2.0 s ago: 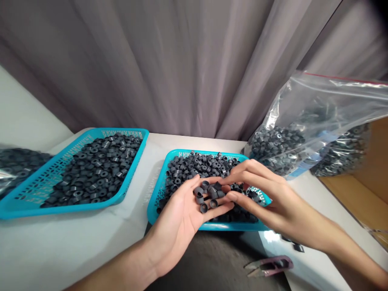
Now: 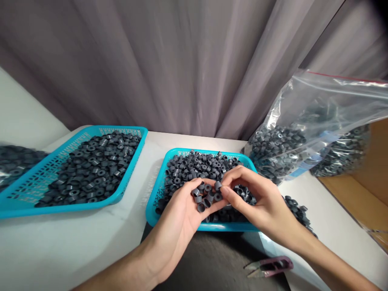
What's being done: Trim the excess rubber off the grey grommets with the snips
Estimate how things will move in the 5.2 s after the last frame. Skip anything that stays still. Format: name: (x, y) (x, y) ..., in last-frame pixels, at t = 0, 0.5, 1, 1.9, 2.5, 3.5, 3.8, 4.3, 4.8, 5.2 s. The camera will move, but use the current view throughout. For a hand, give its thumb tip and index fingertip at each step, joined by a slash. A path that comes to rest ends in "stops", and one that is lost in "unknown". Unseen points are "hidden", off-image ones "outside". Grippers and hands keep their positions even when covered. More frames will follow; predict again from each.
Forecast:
handful of grey grommets: (206, 196) (207, 202) (207, 209) hidden hidden hidden hidden hidden hidden hidden
grey rubber grommet: (218, 186) (223, 189) (250, 190) hidden hidden hidden hidden hidden hidden hidden
left hand: (202, 178)/(217, 181) (209, 183)/(219, 187) (211, 185)/(223, 199) (358, 75)/(345, 72) (207, 157)/(196, 147) (203, 168)/(202, 166) (203, 155)/(203, 160) (202, 147)/(207, 159) (193, 142)/(208, 159) (192, 142)/(209, 157)
right hand: (225, 190)/(224, 191) (226, 191)/(234, 194) (259, 172)/(249, 187) (289, 214)/(284, 217) (286, 225)/(283, 229) (208, 167)/(208, 165) (219, 153)/(217, 162) (210, 186)/(207, 170) (217, 169)/(216, 173) (211, 178)/(209, 176)

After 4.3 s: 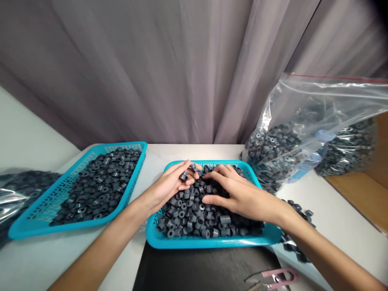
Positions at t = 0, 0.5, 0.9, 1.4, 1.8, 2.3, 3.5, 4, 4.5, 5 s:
handful of grey grommets: (187, 174) (186, 178) (184, 177) (191, 182) (195, 187) (198, 186) (191, 182) (194, 187) (198, 191) (197, 190)
scoop of grey grommets: hidden hidden hidden (224, 174) (224, 173) (221, 172) (223, 171) (222, 178) (218, 175) (217, 178)
left hand: (195, 160)/(202, 170) (187, 155)/(203, 170) (186, 156)/(204, 168) (194, 163)/(208, 169) (199, 168)/(211, 170) (206, 173)/(213, 171) (212, 177)/(212, 179) (208, 175)/(210, 178) (206, 175)/(213, 181) (205, 175)/(209, 178)
right hand: (206, 197)/(204, 181) (212, 180)/(212, 184) (207, 189)/(206, 187) (221, 159)/(217, 164) (226, 155)/(216, 159) (227, 153)/(216, 159) (209, 170)/(211, 172) (214, 168)/(207, 166) (208, 173)/(204, 170) (206, 178)/(202, 169)

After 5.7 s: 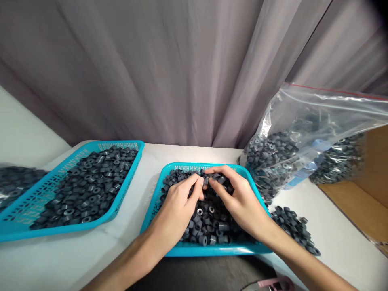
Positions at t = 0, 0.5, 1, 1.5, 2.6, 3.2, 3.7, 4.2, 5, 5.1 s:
handful of grey grommets: (192, 192) (195, 192) (200, 201) (200, 201) (201, 205) (202, 203) (205, 210) (211, 214) (205, 209) (204, 207)
scoop of grey grommets: (218, 182) (219, 181) (212, 192) hidden hidden hidden hidden hidden hidden hidden
left hand: (204, 180)/(203, 198) (205, 176)/(210, 184) (200, 179)/(213, 178) (202, 183)/(211, 188) (209, 181)/(213, 185) (208, 179)/(208, 192) (212, 186)/(216, 199) (213, 192)/(223, 200) (210, 188)/(217, 192) (210, 187)/(216, 193)
right hand: (212, 180)/(205, 173) (214, 176)/(208, 171) (203, 194)/(194, 182) (202, 206)/(194, 188) (209, 201)/(205, 207) (212, 199)/(213, 207) (212, 191)/(210, 203) (211, 179)/(193, 180) (223, 182)/(205, 166) (223, 182)/(206, 165)

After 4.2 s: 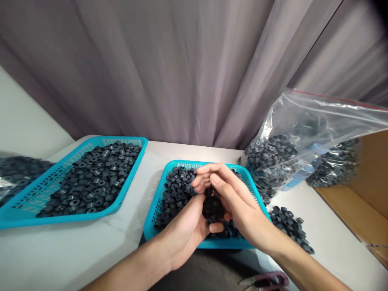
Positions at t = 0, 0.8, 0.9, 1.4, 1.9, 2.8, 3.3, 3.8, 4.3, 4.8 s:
handful of grey grommets: (212, 208) (207, 203) (206, 202) (202, 189) (218, 178) (297, 221) (299, 224) (300, 228) (299, 212) (297, 195)
grey grommet with excess rubber: hidden hidden hidden hidden hidden hidden hidden (304, 222) (307, 226) (316, 220)
left hand: (215, 188)/(224, 195) (212, 184)/(219, 188) (212, 183)/(218, 189) (211, 174)/(213, 182) (222, 164)/(229, 169) (314, 195)/(304, 209) (316, 208)/(300, 224) (310, 203)/(304, 224) (305, 204)/(305, 225) (307, 169)/(297, 190)
right hand: (215, 174)/(198, 174) (225, 177)/(209, 162) (226, 177)/(210, 161) (292, 219)/(281, 206) (291, 237)/(278, 223) (316, 230)/(327, 220) (313, 230)/(317, 225) (309, 231)/(319, 228) (312, 234)/(318, 237) (318, 230)/(323, 235)

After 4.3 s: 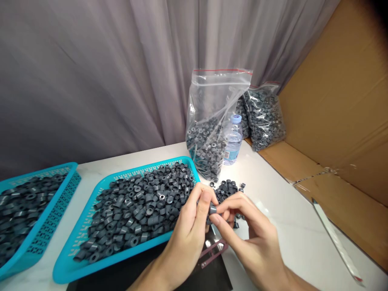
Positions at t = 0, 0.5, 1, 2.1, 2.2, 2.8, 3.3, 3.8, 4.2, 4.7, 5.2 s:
pink thread snips: (210, 254) (210, 254) (210, 254) (210, 254) (210, 254) (207, 252) (210, 232) (206, 245) stops
handful of grey grommets: (199, 202) (189, 188) (206, 86) hidden hidden hidden hidden hidden hidden hidden hidden
grey grommet with excess rubber: (213, 210) (224, 200) (208, 210) (187, 250) (192, 248) (178, 235) (183, 235) (185, 241) (189, 245) stops
left hand: (209, 191)/(216, 208) (193, 160)/(195, 181) (230, 71)/(224, 74) (186, 260)/(193, 249) (186, 257)/(192, 247) (178, 241)/(187, 231) (180, 240)/(186, 228) (184, 243)/(189, 234) (186, 248)/(191, 237) stops
right hand: (217, 216)/(218, 218) (227, 208)/(227, 212) (215, 211)/(213, 217) (194, 250)/(195, 238) (199, 251)/(200, 241) (211, 253)/(213, 258) (215, 241)/(199, 224) (216, 251)/(199, 226) (212, 255)/(199, 225) stops

